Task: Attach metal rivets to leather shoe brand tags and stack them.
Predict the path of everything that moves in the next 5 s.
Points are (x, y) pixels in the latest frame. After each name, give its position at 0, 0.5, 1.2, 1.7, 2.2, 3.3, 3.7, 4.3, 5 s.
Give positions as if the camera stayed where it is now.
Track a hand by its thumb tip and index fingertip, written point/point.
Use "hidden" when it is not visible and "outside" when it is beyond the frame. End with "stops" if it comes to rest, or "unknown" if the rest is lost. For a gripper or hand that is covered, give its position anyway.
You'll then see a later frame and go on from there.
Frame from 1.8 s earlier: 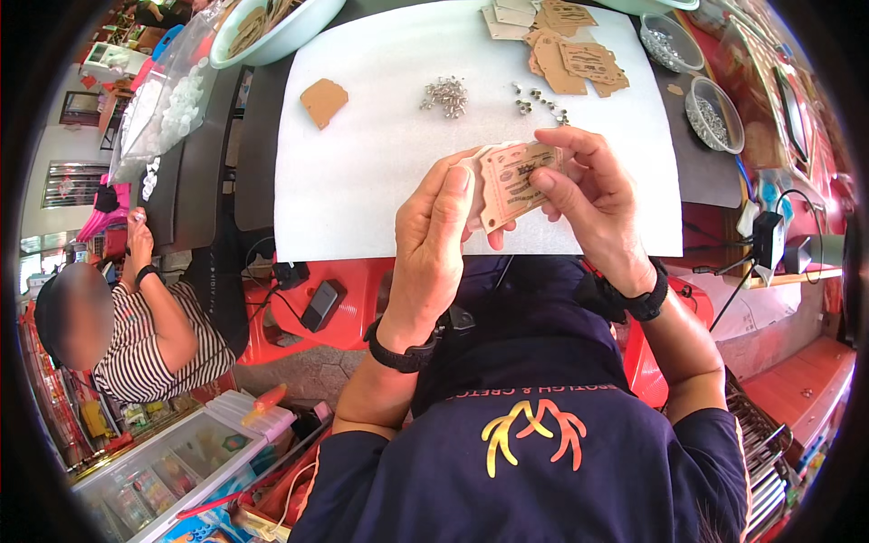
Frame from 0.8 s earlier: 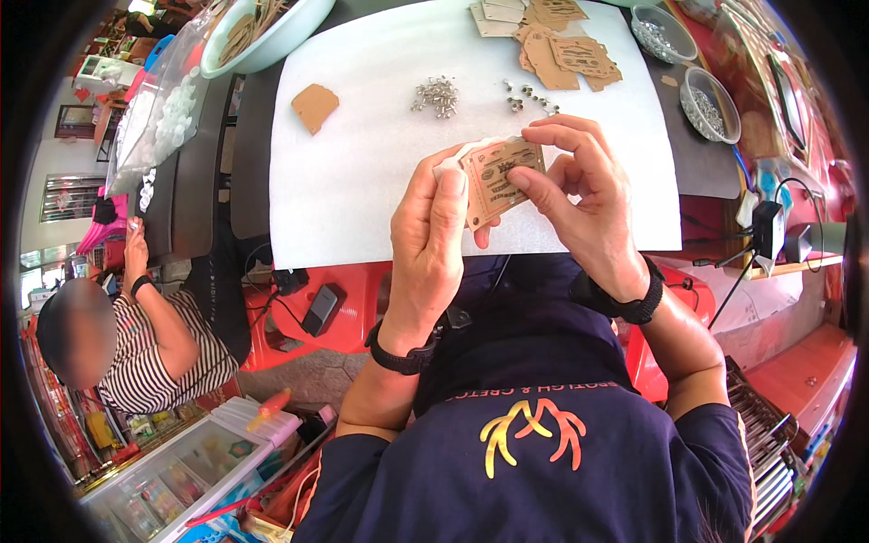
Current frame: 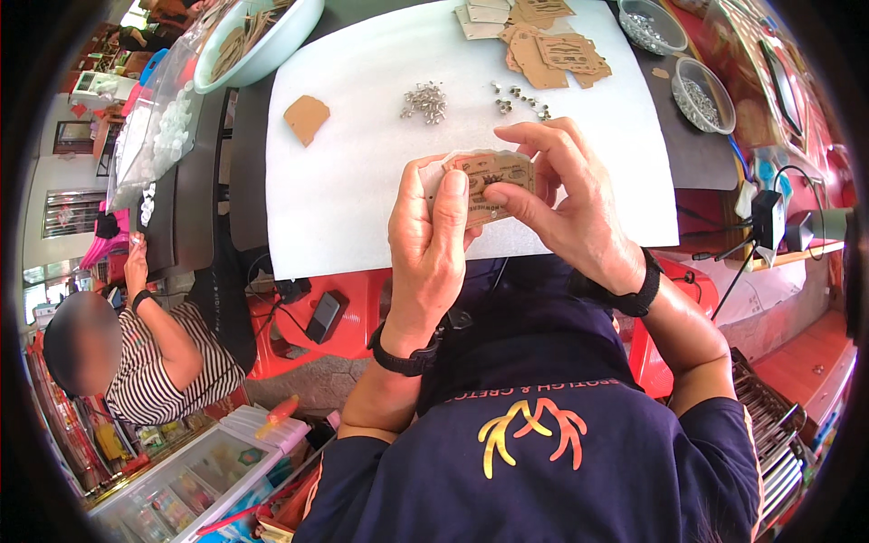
brown printed brand tag with pale backing: (482, 186) (490, 191) (491, 190) (482, 194) (458, 196) (429, 204) stops
left hand: (450, 173)/(465, 161) (467, 180)/(482, 164) (471, 186)/(475, 161) (456, 180)/(468, 173) (432, 185)/(448, 176) (410, 194)/(415, 186) stops
right hand: (497, 194)/(509, 137) (486, 252)/(488, 138) (494, 232)/(490, 146) (502, 172)/(496, 174) (481, 174)/(471, 175) (464, 105)/(473, 106) (453, 110)/(466, 110) (452, 108)/(458, 107) (465, 97)/(472, 98)

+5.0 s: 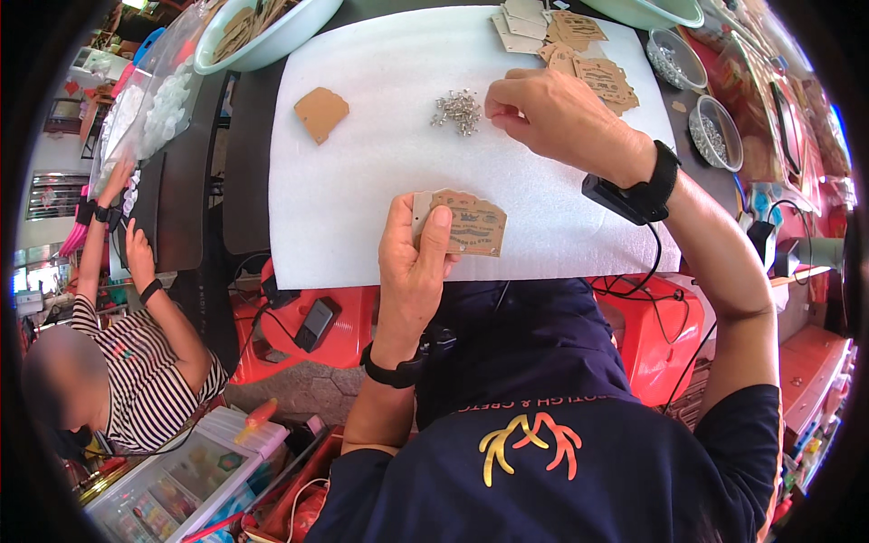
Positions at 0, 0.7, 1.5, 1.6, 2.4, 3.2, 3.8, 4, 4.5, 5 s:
brown printed brand tag with pale backing: (460, 223) (461, 223) (520, 232) (522, 232) (544, 248) (534, 245) (528, 228) (527, 225) (531, 224) (519, 214)
silver rivet post: hidden hidden (506, 179) (508, 180) hidden hidden hidden hidden (527, 186) (522, 183)
left hand: (444, 210)/(446, 202) (443, 208)/(447, 204) (508, 219)/(495, 181) (509, 220)/(497, 181) (537, 237)/(526, 173) (528, 230)/(518, 173) (522, 216)/(510, 179) (522, 212)/(508, 192) (524, 203)/(510, 193) (517, 196)/(508, 178)
right hand: (504, 112)/(509, 114) (488, 121)/(496, 118) (519, 188)/(513, 200) (521, 189)/(514, 201) (543, 206)/(539, 218) (547, 222)/(535, 212) (539, 209)/(524, 199) (539, 203)/(524, 198) (542, 198)/(526, 194) (539, 193)/(527, 188)

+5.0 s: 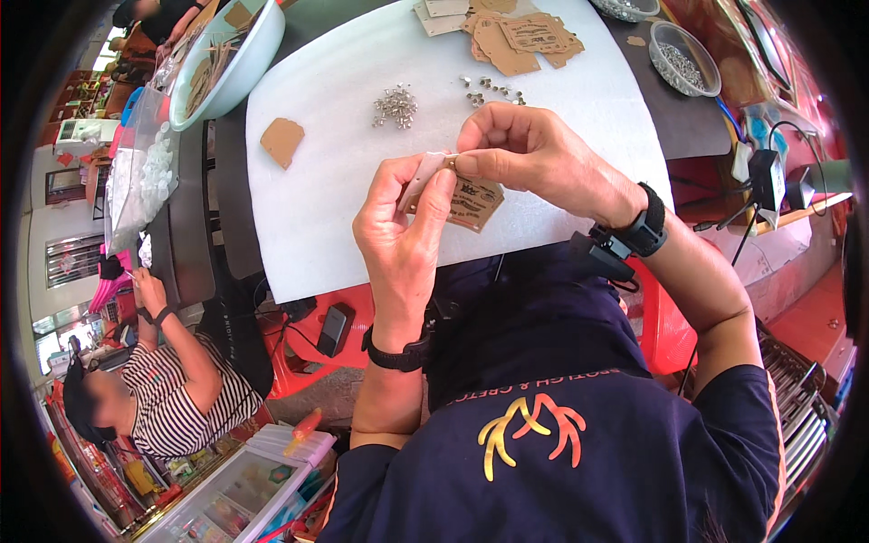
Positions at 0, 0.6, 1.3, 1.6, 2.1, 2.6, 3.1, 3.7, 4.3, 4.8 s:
brown printed brand tag with pale backing: (455, 191) (450, 191) (456, 204) (444, 205) (444, 204) (445, 202) (445, 202) (433, 216) (448, 205) (451, 205)
left hand: (446, 175)/(439, 159) (424, 172)/(427, 160) (426, 188)/(427, 174) (414, 190)/(416, 179) (415, 190)/(417, 180) (416, 187)/(420, 177) (417, 187)/(420, 179) (408, 201)/(407, 190) (425, 188)/(424, 179) (429, 190)/(428, 180)
right hand: (466, 166)/(459, 164) (486, 196)/(498, 204) (488, 185)/(510, 206) (498, 135)/(511, 134) (490, 76)/(498, 76) (488, 79)/(495, 79) (518, 130)/(520, 122) (521, 123)/(524, 117) (516, 138)/(524, 135) (515, 140)/(515, 129)

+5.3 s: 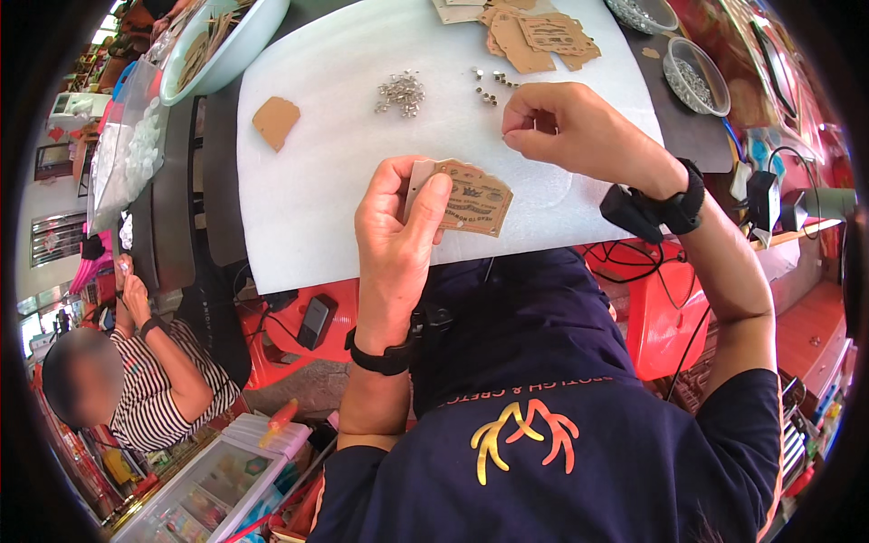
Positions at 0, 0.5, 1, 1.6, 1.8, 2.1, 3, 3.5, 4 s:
brown printed brand tag with pale backing: (460, 197) (469, 188) (468, 186) (464, 189) (467, 188) (470, 190) (476, 193) (476, 189) (661, 159)
silver rivet cap: (504, 137) (476, 162) (474, 162) (473, 161) (474, 163) (476, 163) hidden hidden hidden
left hand: (441, 177)/(438, 167) (466, 172)/(458, 162) (467, 171)/(463, 165) (463, 172)/(458, 168) (464, 174)/(460, 170) (468, 174)/(463, 170) (472, 181)/(460, 172) (463, 172)/(455, 161) (522, 192)/(517, 165)
right hand: (516, 137)/(519, 133) (493, 168)/(494, 162) (494, 173)/(493, 158) (486, 167)/(488, 156) (485, 171)/(488, 164) (487, 171)/(489, 162) (490, 171)/(486, 168) (482, 162)/(478, 164) (665, 137)/(664, 136)

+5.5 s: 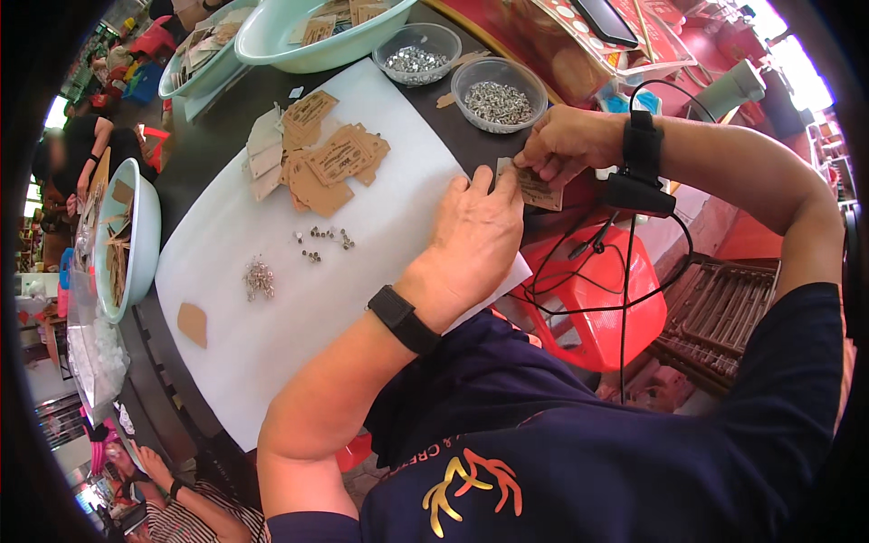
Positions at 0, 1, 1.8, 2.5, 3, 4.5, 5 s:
brown printed brand tag with pale backing: (531, 185) (519, 193) (277, 354) (256, 372) (261, 369) (258, 357) (264, 353)
silver rivet cap: hidden (497, 159) (245, 339) (232, 365) (239, 359) (235, 343) (241, 336)
left hand: (509, 226)/(510, 184) (528, 293)/(513, 254) (280, 359)/(263, 314) (255, 379)/(252, 350) (259, 373)/(263, 348) (259, 364)/(254, 332) (265, 360)/(267, 326)
right hand: (518, 162)/(529, 164) (567, 196)/(563, 220) (305, 333)/(331, 342) (275, 336)/(293, 335) (261, 235)/(267, 232) (326, 303)/(330, 290) (329, 293)/(335, 284)

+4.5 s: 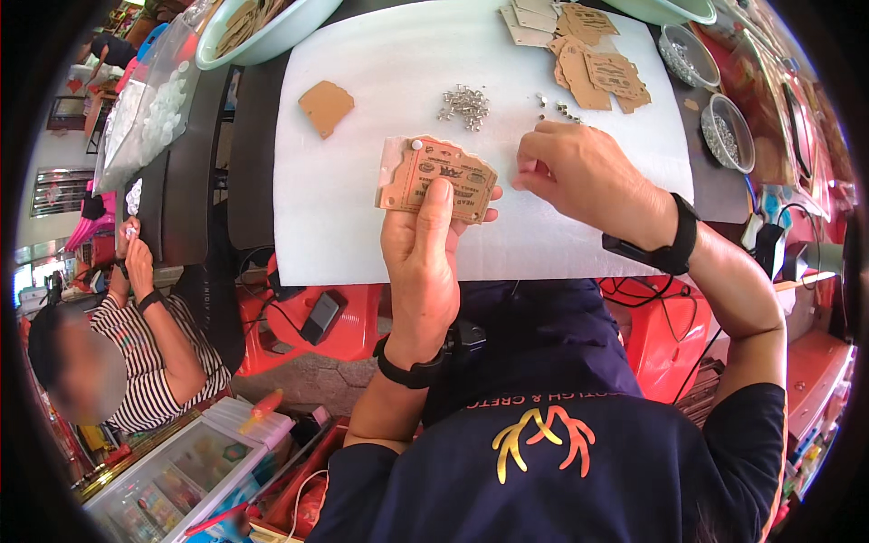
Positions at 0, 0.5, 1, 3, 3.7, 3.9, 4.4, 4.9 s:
brown printed brand tag with pale backing: (436, 178) (455, 178) (488, 186) (466, 176) (470, 186) (461, 179) (459, 185) (449, 191)
silver rivet cap: (417, 144) (440, 140) (487, 146) (462, 143) (464, 143) (449, 137) (449, 145) (437, 152)
silver rivet post: hidden hidden (519, 160) hidden hidden (509, 224) hidden hidden
left hand: (440, 185)/(446, 150) (461, 184)/(474, 153) (501, 187)/(506, 158) (481, 176)/(476, 149) (479, 180)/(483, 158) (469, 172)/(471, 148) (466, 180)/(468, 158) (458, 186)/(450, 159)
right hand: (524, 178)/(537, 169) (537, 171)/(543, 168) (529, 167)/(516, 175) (518, 183)/(512, 162) (530, 192)/(517, 210) (527, 219)/(512, 225) (512, 223)/(503, 245) (556, 172)/(556, 168)

